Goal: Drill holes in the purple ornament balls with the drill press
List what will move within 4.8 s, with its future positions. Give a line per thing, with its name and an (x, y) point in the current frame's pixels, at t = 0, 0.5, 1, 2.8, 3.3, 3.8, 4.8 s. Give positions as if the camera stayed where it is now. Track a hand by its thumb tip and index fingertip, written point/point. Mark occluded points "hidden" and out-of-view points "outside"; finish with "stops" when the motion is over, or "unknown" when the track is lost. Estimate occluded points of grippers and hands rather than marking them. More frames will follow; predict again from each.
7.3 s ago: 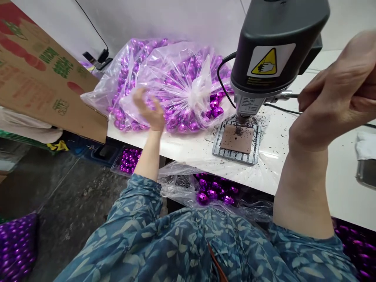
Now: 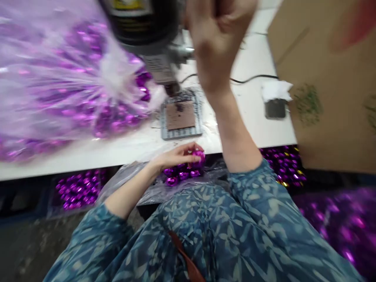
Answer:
drill press feed lever: hidden hidden (181, 26) hidden hidden (186, 49) hidden
purple ornament ball: hidden hidden hidden (174, 107) (179, 108) (180, 108) (168, 158)

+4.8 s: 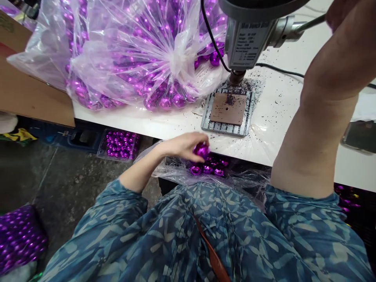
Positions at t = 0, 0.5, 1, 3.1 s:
drill press feed lever: hidden hidden (321, 15) (310, 33)
left hand: (205, 158)/(208, 148) (207, 91)/(212, 92) unknown

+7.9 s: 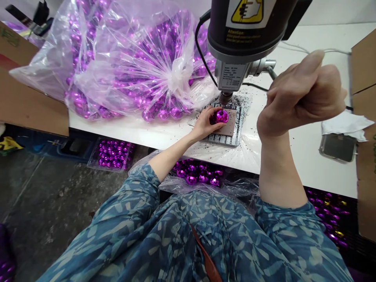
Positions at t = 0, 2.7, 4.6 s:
drill press feed lever: (273, 74) (281, 60) (273, 74)
purple ornament ball: hidden (195, 96) (222, 117)
left hand: (225, 124)/(222, 109) (193, 90)/(196, 84) (223, 126)/(219, 110)

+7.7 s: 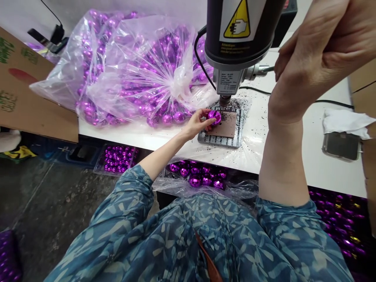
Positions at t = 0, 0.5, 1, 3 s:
purple ornament ball: (214, 118) (222, 119) (223, 119) hidden
left hand: (218, 118)/(212, 112) (223, 127)/(220, 113) (225, 127)/(221, 114) (195, 104)/(202, 105)

